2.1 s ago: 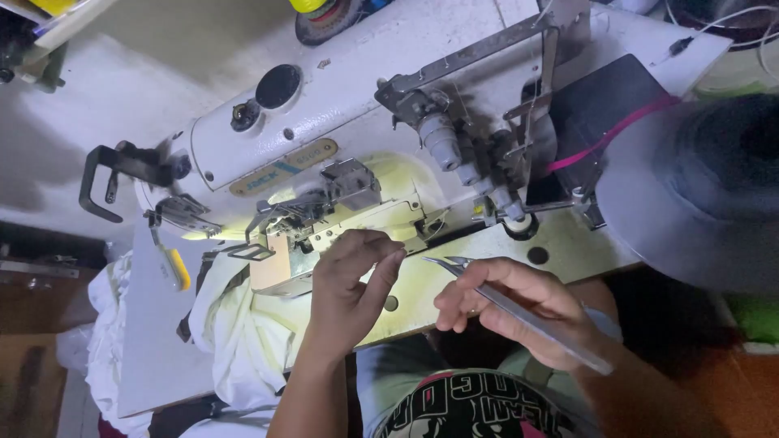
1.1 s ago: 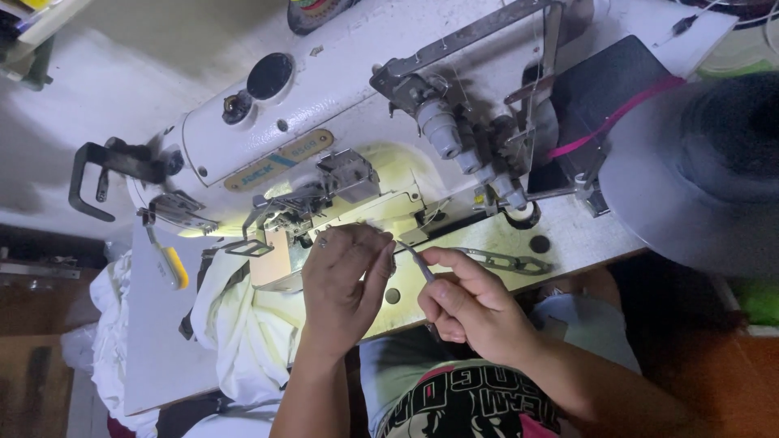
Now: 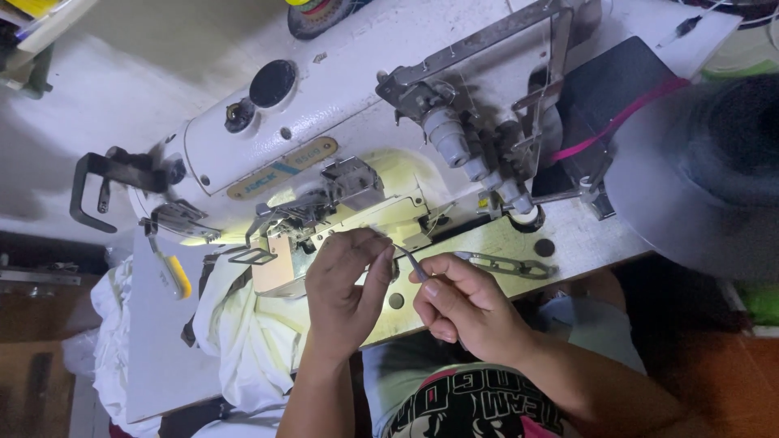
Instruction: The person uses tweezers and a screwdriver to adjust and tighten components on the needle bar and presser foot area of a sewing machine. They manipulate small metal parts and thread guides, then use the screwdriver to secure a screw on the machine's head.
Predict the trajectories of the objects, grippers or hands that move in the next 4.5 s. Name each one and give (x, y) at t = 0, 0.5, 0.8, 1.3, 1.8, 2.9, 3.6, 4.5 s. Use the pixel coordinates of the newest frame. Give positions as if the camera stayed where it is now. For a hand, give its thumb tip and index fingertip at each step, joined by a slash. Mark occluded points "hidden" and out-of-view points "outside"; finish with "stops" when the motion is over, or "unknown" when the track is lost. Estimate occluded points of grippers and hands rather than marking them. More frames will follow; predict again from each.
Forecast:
metal tweezers: (433, 292) (435, 294) (434, 293) (433, 288) (426, 241) (430, 293) (433, 283) (419, 222)
left hand: (386, 252)/(391, 260) (388, 251)/(390, 251) (388, 253)/(393, 250) (394, 253)/(393, 244) (391, 295)/(384, 277) (384, 259)/(394, 261) (394, 265)/(378, 238) (394, 300)/(388, 287)
right hand: (430, 286)/(416, 286) (427, 282)/(411, 279) (427, 280)/(411, 277) (427, 276)/(413, 278) (423, 233)/(407, 233) (427, 288)/(411, 284) (430, 274)/(414, 274) (420, 225)/(400, 221)

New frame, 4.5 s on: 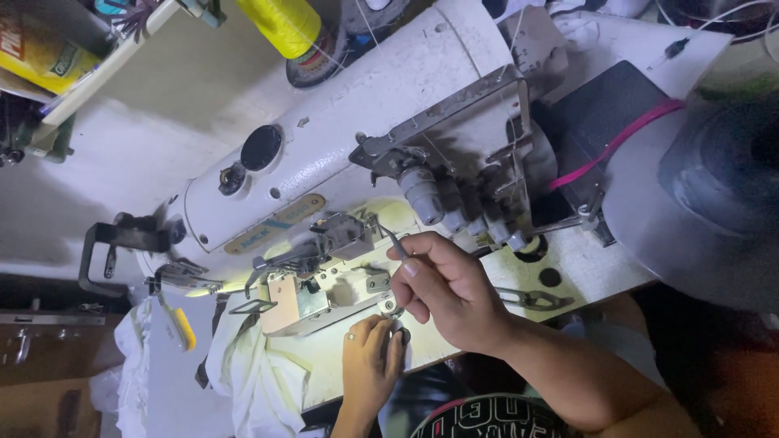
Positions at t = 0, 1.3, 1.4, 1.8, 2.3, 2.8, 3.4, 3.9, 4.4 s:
metal tweezers: (410, 264) (402, 269) (404, 270) (408, 280) (475, 360) (417, 302) (304, 186) (317, 181) (321, 188)
left hand: (399, 335)/(393, 322) (417, 336)/(416, 324) (418, 334)/(416, 323) (419, 336)/(419, 323) (456, 364)/(454, 356) (484, 347)/(486, 333) (476, 344)/(480, 331) (486, 333)/(482, 322) (484, 327)/(474, 323)
right hand: (410, 268)/(393, 264) (400, 272)/(387, 270) (403, 272)/(386, 268) (406, 279)/(387, 268) (452, 331)/(442, 362) (490, 315)/(464, 283) (290, 226)/(314, 227) (314, 233)/(321, 225) (311, 231)/(332, 238)

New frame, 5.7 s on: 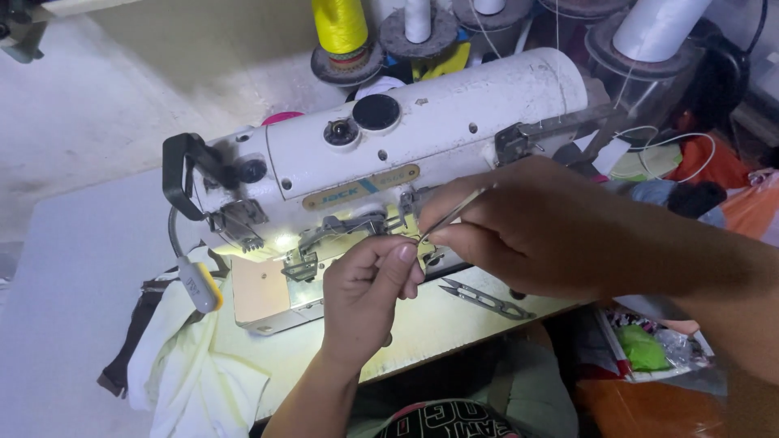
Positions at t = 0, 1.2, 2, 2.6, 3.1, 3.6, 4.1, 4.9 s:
metal tweezers: (454, 213) (462, 215) (407, 190) (376, 183) (371, 188) (374, 188) (375, 200) (404, 166)
left hand: (409, 253)/(417, 249) (397, 247)/(412, 259) (338, 363)/(334, 356) (341, 349)/(335, 342) stops
right hand: (439, 236)/(471, 265) (444, 230)/(439, 241) (424, 211)/(466, 226) (446, 187)/(437, 211) (470, 180)/(418, 201) (449, 187)/(437, 209) (426, 199)/(420, 214) (407, 191)/(418, 178)

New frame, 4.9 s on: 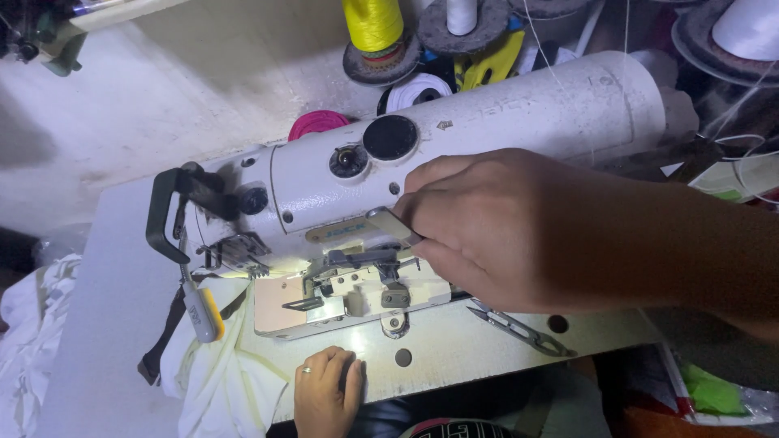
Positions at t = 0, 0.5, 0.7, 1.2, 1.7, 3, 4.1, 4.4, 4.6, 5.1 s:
metal tweezers: (399, 230) (396, 229) (401, 224) (398, 228) (390, 217) (378, 188) (381, 154) (385, 161) (386, 158) (391, 145)
left hand: (359, 365)/(352, 357) (359, 364)/(351, 358) (358, 365)/(353, 359) (359, 366)/(352, 360) (358, 366)/(352, 361) (359, 367)/(353, 359) (349, 359)/(337, 336) (362, 271)/(366, 246) (371, 263)/(380, 250) (363, 250)/(372, 258)
right hand: (401, 262)/(416, 245) (405, 261)/(436, 261) (412, 260)/(442, 261) (404, 264)/(442, 263) (396, 252)/(426, 258) (391, 238)/(403, 242) (394, 210)/(401, 225) (393, 210)/(382, 221) (392, 212)/(380, 218) (391, 206)/(373, 205)

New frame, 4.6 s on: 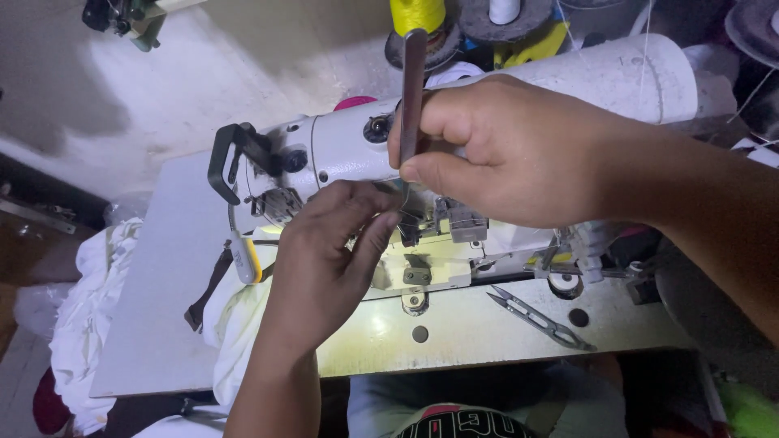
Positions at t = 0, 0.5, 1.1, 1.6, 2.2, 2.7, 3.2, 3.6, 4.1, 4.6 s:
metal tweezers: (410, 119) (415, 106) (412, 114) (383, 140) (365, 134) (356, 145) stops
left hand: (390, 215)/(400, 206) (384, 203)/(392, 213) (387, 202)/(396, 209) (383, 341)/(379, 323) (384, 338)/(383, 331) stops
right hand: (412, 167)/(401, 174) (411, 161)/(396, 161) (412, 163)/(405, 176) (412, 177)/(446, 188) (425, 164)/(439, 197) (422, 176)/(434, 199) (420, 176)/(432, 201) (431, 173)/(435, 203) (432, 177)/(429, 201) (430, 177)/(427, 206)

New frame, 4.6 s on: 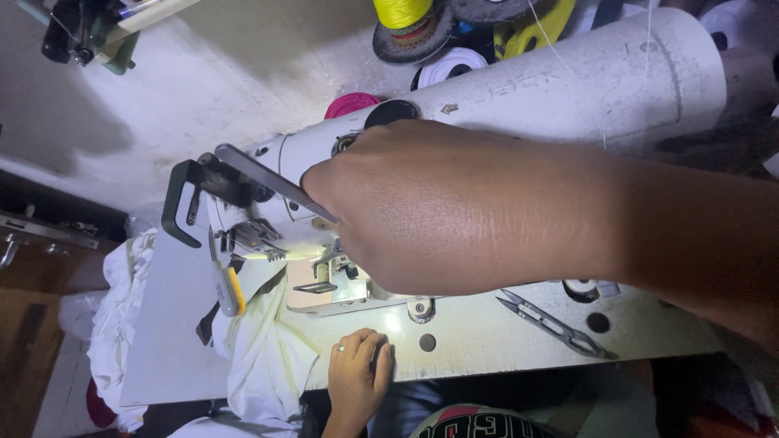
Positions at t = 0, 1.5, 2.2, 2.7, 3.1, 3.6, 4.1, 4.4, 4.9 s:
metal tweezers: (286, 189) (294, 145) (369, 220) (432, 249) (478, 322) (355, 369) (336, 336) (326, 332) (317, 312)
thin white thread: hidden hidden (299, 291) (249, 297) (274, 321) (303, 349) (296, 331) (277, 326) (271, 313)
left hand: (387, 348)/(384, 340) (378, 350)/(380, 348) (270, 290)/(280, 282) (183, 341)/(197, 335) (257, 349)/(265, 340) (311, 346)/(325, 346) (303, 332)/(323, 325) (286, 326)/(303, 329) (284, 313)/(290, 319)
right hand: (378, 219)/(381, 248) (317, 201)/(351, 224) (322, 259)/(343, 229) (427, 292)/(465, 310) (443, 342)/(433, 311) (336, 376)/(321, 371) (315, 347)/(311, 325) (304, 343)/(304, 322) (296, 316)/(289, 333)

